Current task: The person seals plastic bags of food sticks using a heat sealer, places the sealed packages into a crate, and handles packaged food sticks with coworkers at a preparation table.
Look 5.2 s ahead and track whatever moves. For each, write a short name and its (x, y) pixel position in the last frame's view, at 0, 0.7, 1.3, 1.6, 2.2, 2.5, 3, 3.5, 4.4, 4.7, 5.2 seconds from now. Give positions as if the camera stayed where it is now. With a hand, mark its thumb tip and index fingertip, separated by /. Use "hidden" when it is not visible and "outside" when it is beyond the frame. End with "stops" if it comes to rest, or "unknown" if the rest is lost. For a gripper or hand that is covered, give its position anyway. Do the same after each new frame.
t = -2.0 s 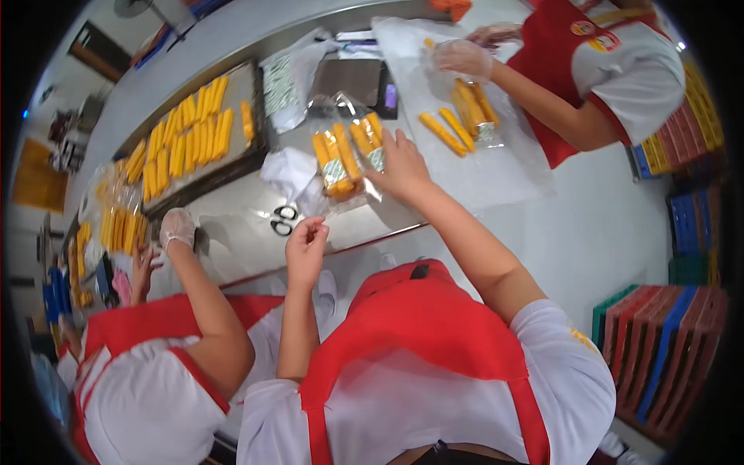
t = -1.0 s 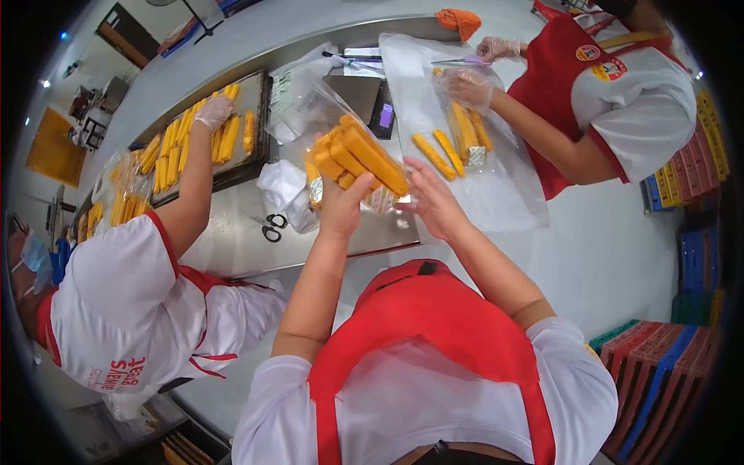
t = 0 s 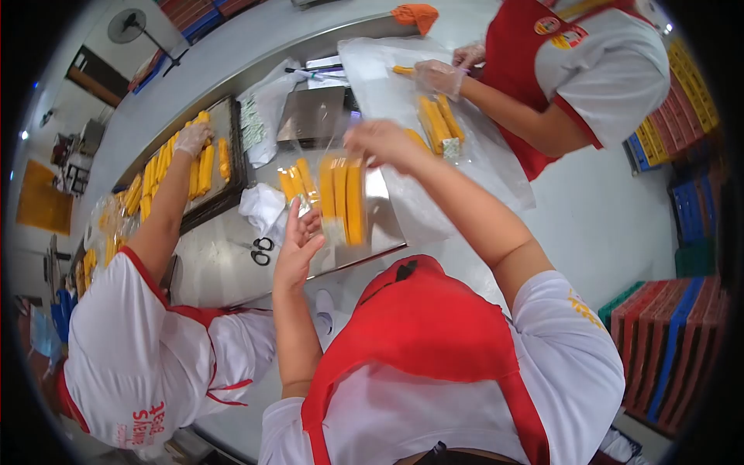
clear plastic bag of yellow food sticks: (342, 195) (318, 91) stops
left hand: (323, 238)/(300, 200) (279, 297)/(262, 272) (310, 287)/(291, 256) (314, 296)/(294, 265) (326, 305)/(303, 275) (322, 302)/(300, 274) (299, 304)/(313, 312) (304, 317)/(297, 304) (321, 321)/(323, 321) (321, 317)/(321, 317) (308, 304)/(312, 302)
right hand: (347, 137)/(350, 147) (356, 166)/(354, 170) (408, 198)/(405, 200) (410, 200)/(407, 202) unknown

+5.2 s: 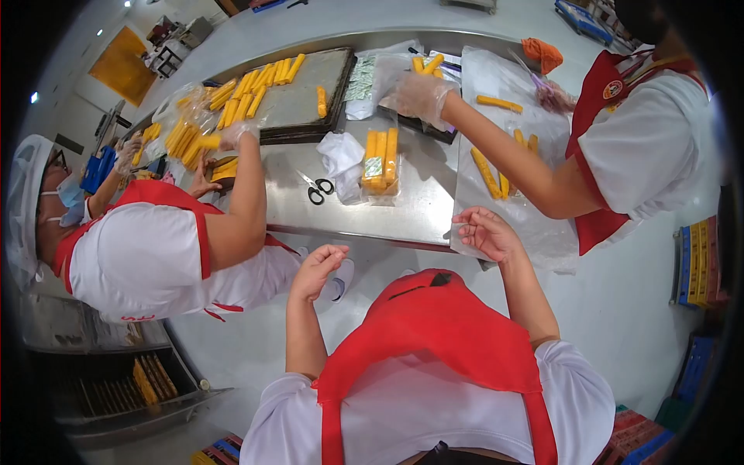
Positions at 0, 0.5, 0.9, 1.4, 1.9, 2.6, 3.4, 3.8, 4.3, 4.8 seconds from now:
left hand: (340, 253)/(344, 254) (345, 243)/(347, 242) (346, 238)/(348, 240) (337, 242)/(341, 251) (349, 250)/(351, 249) (346, 250)/(348, 251) (344, 250)/(346, 253) (349, 244)/(351, 246) (352, 238)/(354, 239) (356, 242)/(359, 241)
right hand: (475, 215)/(466, 214) (494, 205)/(488, 207) (501, 209)/(496, 214) (494, 216)/(487, 208) (485, 230)/(477, 224) (485, 230)/(477, 223) (493, 221)/(489, 226) (501, 221)/(493, 219) stops

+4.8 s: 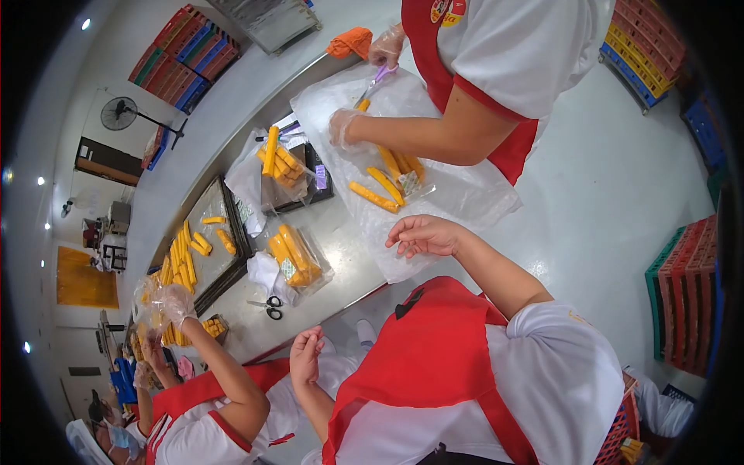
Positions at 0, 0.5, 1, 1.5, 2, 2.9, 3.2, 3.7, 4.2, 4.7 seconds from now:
left hand: (313, 335)/(315, 332) (324, 340)/(334, 344) (354, 345)/(359, 347) (377, 357)/(379, 361) (381, 372)/(384, 375) (388, 367)/(390, 372) (389, 367)/(391, 368) (386, 368)/(388, 369) stops
right hand: (403, 236)/(393, 237) (426, 203)/(417, 203) (416, 248)/(410, 251) (393, 290)/(387, 292) (433, 281)/(428, 280) (474, 280)/(479, 274) (473, 278)/(477, 273) (467, 275)/(471, 269) (462, 278)/(463, 269) (456, 281)/(458, 272)

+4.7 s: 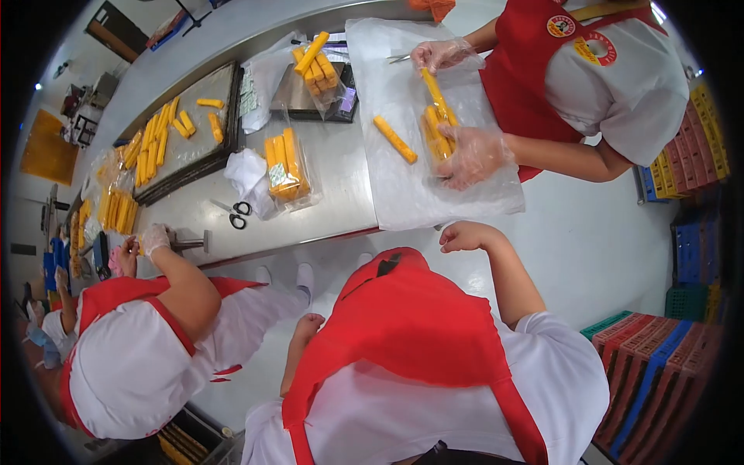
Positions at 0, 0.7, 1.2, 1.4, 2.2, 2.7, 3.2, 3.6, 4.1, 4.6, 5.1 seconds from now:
left hand: (323, 319)/(324, 319) (329, 313)/(329, 314) (322, 312)/(323, 313) (321, 307)/(322, 308) (312, 309)/(313, 310) (310, 308)/(310, 309) (307, 302)/(308, 305) (306, 310)/(306, 312) (320, 326)/(318, 327) (319, 321)/(319, 325) (324, 319)/(324, 324)
right hand: (444, 253)/(444, 246) (416, 158)/(421, 153) (438, 156)/(445, 155) (447, 155)/(455, 148) (426, 162)/(433, 147) (434, 168)/(433, 152) (461, 162)/(457, 144) (489, 144)/(485, 125) (429, 228)/(428, 218) (440, 233)/(435, 220) (460, 243)/(454, 230)

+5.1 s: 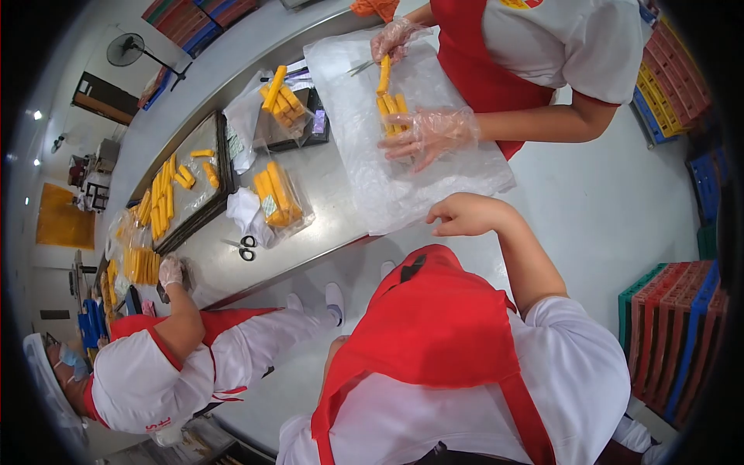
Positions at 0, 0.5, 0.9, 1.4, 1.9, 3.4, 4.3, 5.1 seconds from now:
left hand: (348, 331)/(349, 336) (357, 328)/(359, 334) (358, 326)/(361, 334) (358, 327)/(362, 335) (362, 330)/(365, 340) (339, 302)/(341, 308) stops
right hand: (438, 234)/(434, 222) (476, 246)/(481, 248) (500, 276)/(504, 283) (502, 272)/(505, 278) (504, 278)/(511, 286) (483, 270)/(487, 274) (478, 273)/(482, 276) (479, 267)/(483, 270)

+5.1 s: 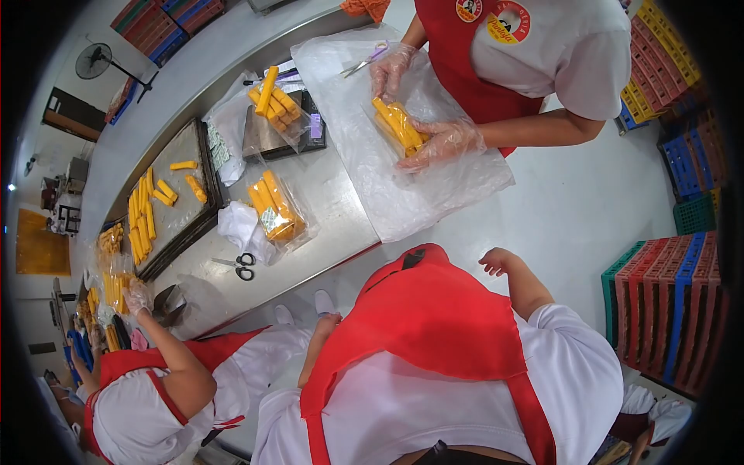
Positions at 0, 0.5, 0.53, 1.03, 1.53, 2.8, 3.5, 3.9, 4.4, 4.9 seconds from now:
left hand: (339, 312)/(341, 318) (339, 314)/(341, 320) (340, 314)/(341, 320) (341, 303)/(346, 314) (352, 307)/(354, 311) (137, 331)/(140, 312) (347, 341)/(346, 337) (347, 333)/(347, 330) stops

